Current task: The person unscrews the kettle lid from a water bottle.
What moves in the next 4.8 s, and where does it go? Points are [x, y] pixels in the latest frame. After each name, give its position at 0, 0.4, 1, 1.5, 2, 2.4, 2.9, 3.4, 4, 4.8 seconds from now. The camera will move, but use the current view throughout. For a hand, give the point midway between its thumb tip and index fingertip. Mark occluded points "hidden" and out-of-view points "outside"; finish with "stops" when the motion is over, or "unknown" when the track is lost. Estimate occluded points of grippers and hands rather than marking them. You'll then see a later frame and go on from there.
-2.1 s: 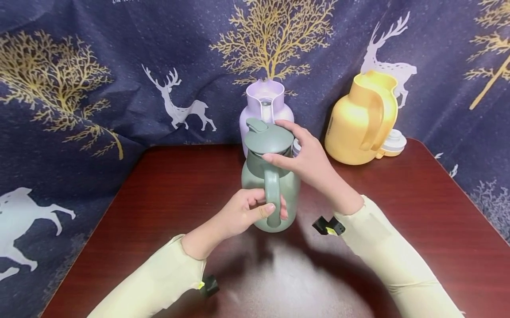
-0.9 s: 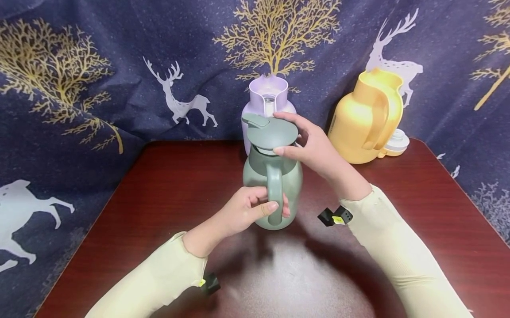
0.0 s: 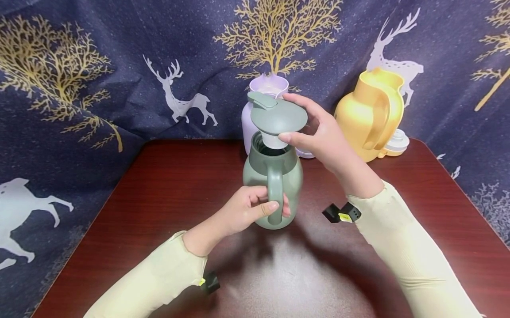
green kettle lid with white stopper: [278, 120] [277, 116] [307, 114] [333, 126] [344, 151] [344, 170] [343, 182] [344, 197] [343, 201] [328, 204]
right hand: [282, 115] [281, 111] [311, 109] [336, 123] [346, 150] [346, 170] [346, 182] [341, 197] [336, 201] [327, 205]

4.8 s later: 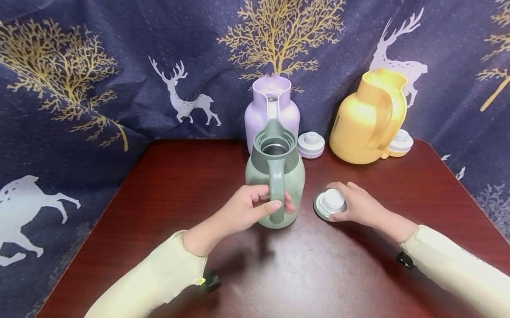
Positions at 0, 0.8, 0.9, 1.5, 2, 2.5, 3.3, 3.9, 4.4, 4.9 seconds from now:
green thermos kettle: [275, 180] [276, 180] [276, 180] [266, 181] [259, 181] [235, 173] [206, 160] [196, 148] [192, 137] [192, 130]
green kettle lid with white stopper: [331, 204] [332, 205] [330, 205] [323, 209] [310, 207] [290, 202] [258, 187] [242, 168] [234, 158] [233, 150]
left hand: [287, 205] [285, 209] [283, 209] [268, 211] [257, 210] [227, 197] [191, 174] [177, 155] [176, 141] [172, 130]
right hand: [330, 205] [336, 206] [335, 206] [329, 210] [317, 208] [296, 205] [263, 191] [244, 177] [234, 168] [230, 159]

